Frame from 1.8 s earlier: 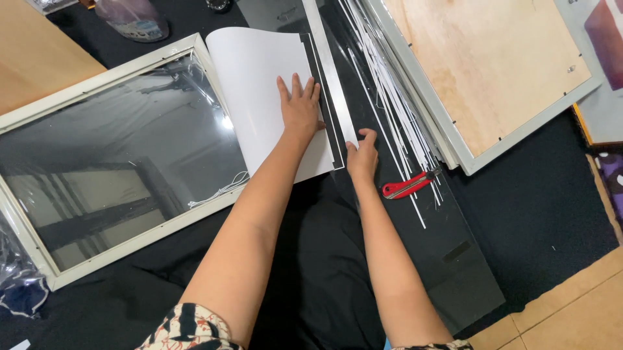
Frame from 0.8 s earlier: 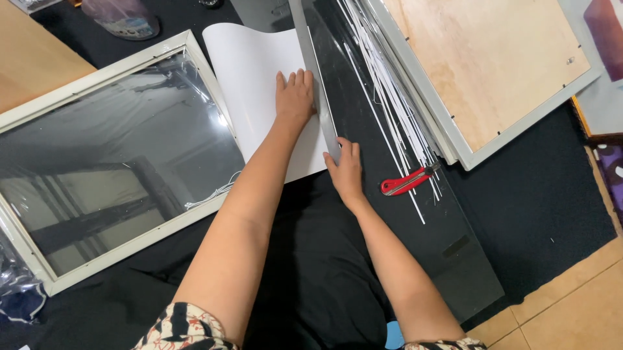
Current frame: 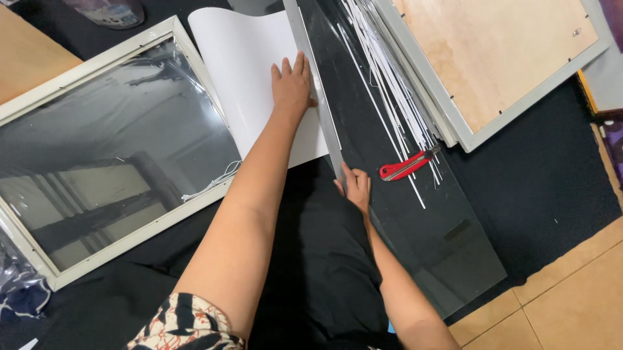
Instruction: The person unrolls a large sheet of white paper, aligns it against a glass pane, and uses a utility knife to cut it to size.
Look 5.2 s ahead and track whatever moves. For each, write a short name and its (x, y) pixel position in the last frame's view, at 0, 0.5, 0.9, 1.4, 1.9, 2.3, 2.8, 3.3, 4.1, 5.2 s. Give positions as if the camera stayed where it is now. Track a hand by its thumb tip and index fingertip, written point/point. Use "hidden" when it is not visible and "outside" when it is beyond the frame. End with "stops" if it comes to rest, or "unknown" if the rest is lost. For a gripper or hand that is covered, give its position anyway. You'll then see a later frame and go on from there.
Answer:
red utility knife: (405, 166) (405, 166) (405, 166) (405, 166) (405, 166) (405, 166) (405, 166) (405, 166) (407, 165) (350, 43)
bunch of thin white paper strips: (387, 80) (387, 80) (387, 80) (387, 80) (387, 80) (387, 80) (387, 80) (387, 80) (387, 80) (377, 68)
left hand: (313, 107)/(305, 59) (314, 112)/(303, 57) (314, 111)/(303, 58) (314, 112)/(302, 58) (314, 113)/(303, 58) (315, 113)/(303, 58) (315, 112)/(303, 57) (313, 114)/(303, 58) (315, 114)/(304, 61) (302, 93)/(301, 57)
right hand: (338, 180)/(342, 164) (337, 179)/(342, 161) (336, 180)/(342, 161) (336, 180)/(342, 162) (336, 179)/(341, 162) (335, 180)/(340, 162) (335, 180)/(341, 162) (335, 180)/(341, 163) (390, 168)/(406, 169) (346, 43)/(357, 32)

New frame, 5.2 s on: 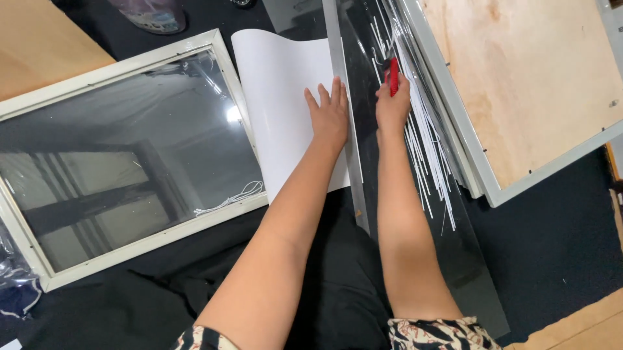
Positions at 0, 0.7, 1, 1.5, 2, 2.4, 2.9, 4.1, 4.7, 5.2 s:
red utility knife: (393, 81) (431, 193) (425, 186) (388, 138) (394, 124) (365, 55) (355, 55) (354, 60) (355, 65) (357, 72)
right hand: (390, 81)/(401, 72) (427, 204)/(440, 186) (414, 188)/(433, 172) (388, 150)/(388, 129) (382, 126)/(393, 106) (362, 62)/(365, 58) (354, 65)/(359, 59) (353, 70)/(357, 70) (353, 76)/(358, 76) (355, 83)/(360, 82)

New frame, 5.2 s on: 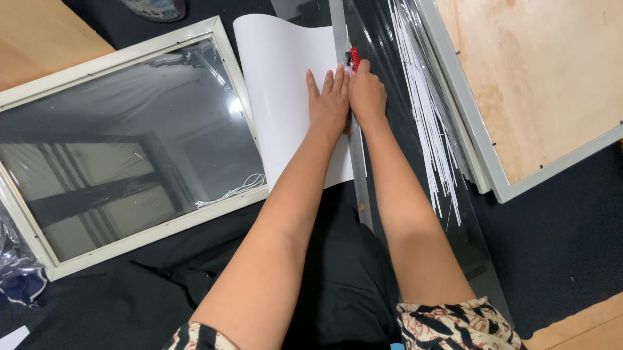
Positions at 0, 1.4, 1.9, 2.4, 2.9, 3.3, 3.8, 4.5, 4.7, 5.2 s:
red utility knife: (356, 62) (359, 77) (361, 87) (361, 101) (362, 114) (364, 127) (367, 141) (353, 52) stops
left hand: (342, 124)/(348, 75) (345, 131)/(347, 70) (345, 127)/(343, 68) (343, 129)/(343, 67) (343, 128)/(345, 72) (345, 133)/(344, 73) (345, 133)/(344, 73) (341, 106)/(343, 76) stops
right hand: (354, 74)/(360, 73) (357, 89)/(364, 86) (360, 99)/(366, 94) (361, 113)/(366, 109) (362, 127)/(368, 121) (362, 139)/(369, 133) (365, 153)/(373, 146) (351, 63)/(356, 60) stops

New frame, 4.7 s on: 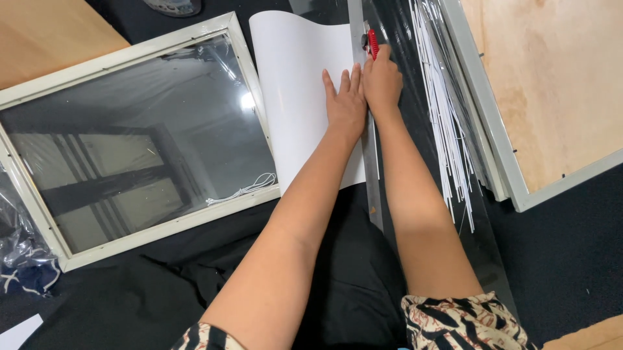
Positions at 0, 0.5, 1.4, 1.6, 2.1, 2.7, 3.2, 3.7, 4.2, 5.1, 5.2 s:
red utility knife: (374, 47) (373, 47) (393, 50) (403, 84) (395, 140) (394, 139) (386, 143) (386, 143) (385, 143) (391, 191) (391, 195)
large white paper sheet: (308, 101) (308, 101) (308, 101) (308, 101) (308, 101) (312, 106) (310, 108) (312, 117) stops
left hand: (360, 108)/(364, 77) (359, 110)/(364, 75) (357, 117)/(363, 71) (359, 124)/(364, 71) (360, 126)/(367, 80) (364, 160)/(368, 112) (367, 160)/(368, 113) (362, 138)/(369, 114) (361, 138)/(369, 113) (363, 163)/(369, 115) (363, 164)/(369, 115)
right hand: (372, 59)/(376, 55) (371, 58)/(376, 57) (382, 64)/(398, 55) (387, 105)/(408, 86) (374, 162)/(402, 140) (374, 162)/(401, 141) (380, 156)/(392, 141) (385, 155)/(390, 145) (383, 155)/(389, 145) (389, 202)/(395, 191) (390, 207)/(396, 197)

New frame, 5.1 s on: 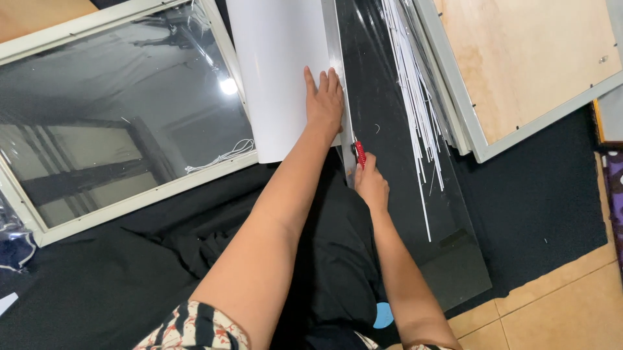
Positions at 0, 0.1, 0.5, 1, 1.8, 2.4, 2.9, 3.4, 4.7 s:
red utility knife: (361, 156) (362, 160) (373, 163) (359, 111) (355, 117) (360, 157) (369, 156) (355, 107) (363, 166)
left hand: (334, 130)/(337, 83) (334, 130)/(337, 83) (335, 128)/(336, 80) (334, 110)/(338, 81) (334, 113)/(337, 81) (332, 129)/(337, 83) (335, 125)/(336, 80) (335, 106)/(338, 83) (334, 122)/(337, 83)
right hand: (360, 165)/(365, 156) (361, 171)/(366, 162) (368, 174)/(376, 161) (355, 118)/(360, 110) (353, 126)/(358, 117) (358, 166)/(364, 156) (364, 165)/(370, 153) (353, 117)/(358, 109) (361, 178)/(369, 167)

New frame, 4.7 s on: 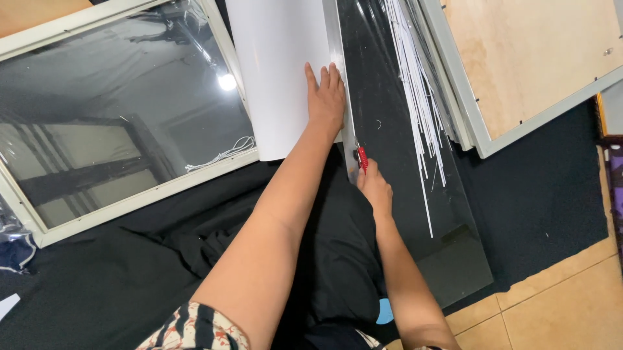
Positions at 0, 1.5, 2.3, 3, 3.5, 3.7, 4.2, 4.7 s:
red utility knife: (363, 160) (356, 102) (361, 147) (364, 131) (362, 109) (358, 111) stops
left hand: (334, 116)/(337, 75) (335, 99)/(338, 76) (330, 116)/(338, 76) (330, 115)/(338, 75) (332, 106)/(338, 72) (331, 105)/(339, 72) (331, 99)/(338, 72) (332, 100)/(338, 72)
right hand: (361, 172)/(369, 161) (354, 111)/(359, 105) (359, 157)/(364, 149) (361, 138)/(364, 133) (357, 117)/(360, 115) stops

